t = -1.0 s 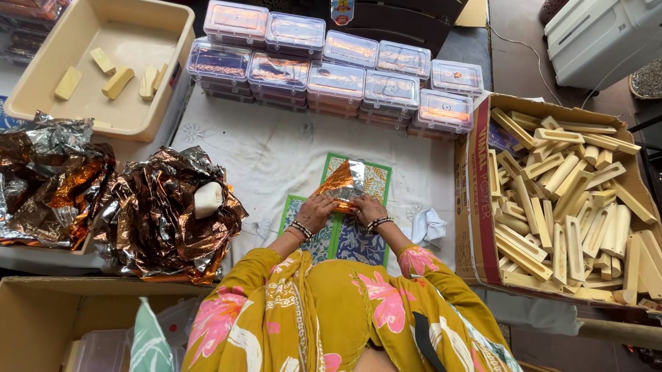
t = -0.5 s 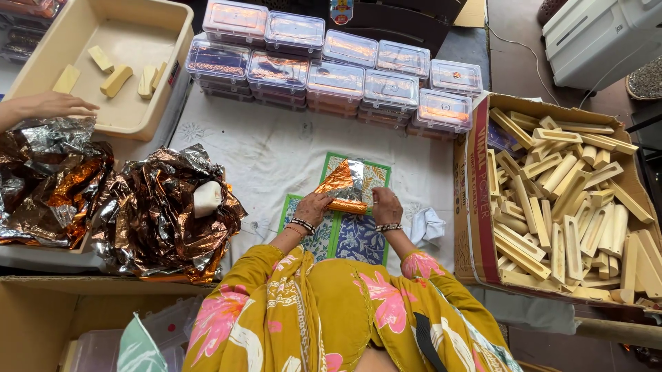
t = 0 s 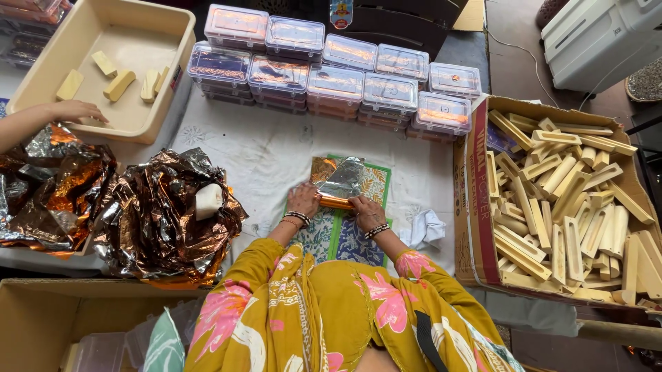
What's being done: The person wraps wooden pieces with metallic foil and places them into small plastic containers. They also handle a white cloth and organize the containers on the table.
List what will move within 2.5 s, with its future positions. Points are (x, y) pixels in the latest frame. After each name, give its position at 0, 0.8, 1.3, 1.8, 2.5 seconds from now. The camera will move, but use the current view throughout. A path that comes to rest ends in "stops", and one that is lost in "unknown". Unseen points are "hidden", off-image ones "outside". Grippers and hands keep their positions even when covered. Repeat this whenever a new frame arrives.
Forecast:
copper and silver foil sheet around a wooden piece: (338, 183) (334, 179) (337, 189) (337, 189) (342, 199)

